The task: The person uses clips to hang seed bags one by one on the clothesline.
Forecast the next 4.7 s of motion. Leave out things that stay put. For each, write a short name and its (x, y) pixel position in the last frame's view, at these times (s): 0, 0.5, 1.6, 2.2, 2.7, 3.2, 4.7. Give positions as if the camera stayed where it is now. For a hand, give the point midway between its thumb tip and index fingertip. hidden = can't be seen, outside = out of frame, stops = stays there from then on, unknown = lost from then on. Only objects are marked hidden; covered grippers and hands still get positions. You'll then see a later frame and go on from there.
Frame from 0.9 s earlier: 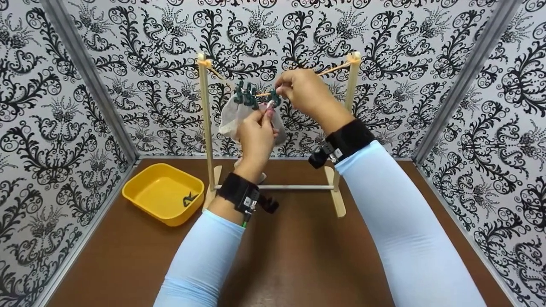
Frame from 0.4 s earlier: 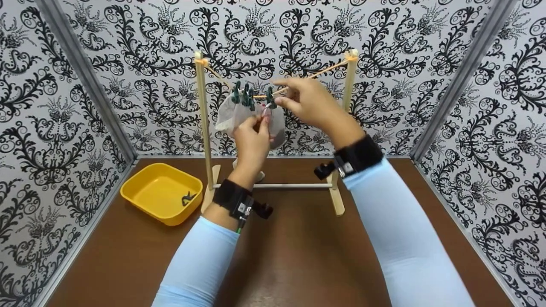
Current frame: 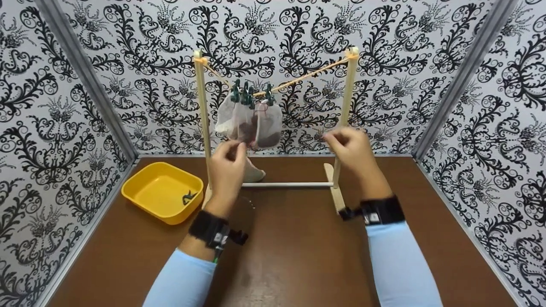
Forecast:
dark green clip: (189, 198) hidden hidden (243, 169) (264, 177) (279, 180) (305, 172)
left hand: (243, 146) (192, 185) (188, 165) (242, 172) (265, 179) (277, 185) (243, 168)
right hand: (325, 139) (340, 190) (340, 199) (343, 193) (283, 179) (281, 183) (311, 175)

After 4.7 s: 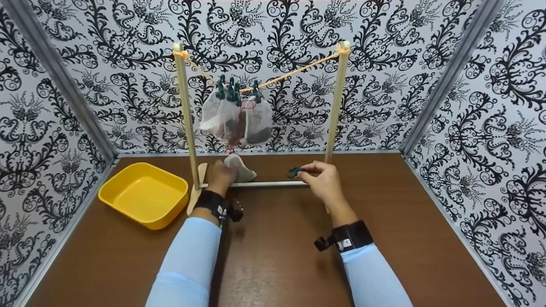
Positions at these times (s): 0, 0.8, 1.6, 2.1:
dark green clip: (295, 172) (298, 168) (246, 75) (209, 66)
white mesh seed bag: (240, 169) (212, 174) (197, 95) (201, 96)
left hand: (230, 167) (203, 156) (197, 88) (201, 83)
right hand: (302, 174) (307, 168) (255, 77) (216, 64)

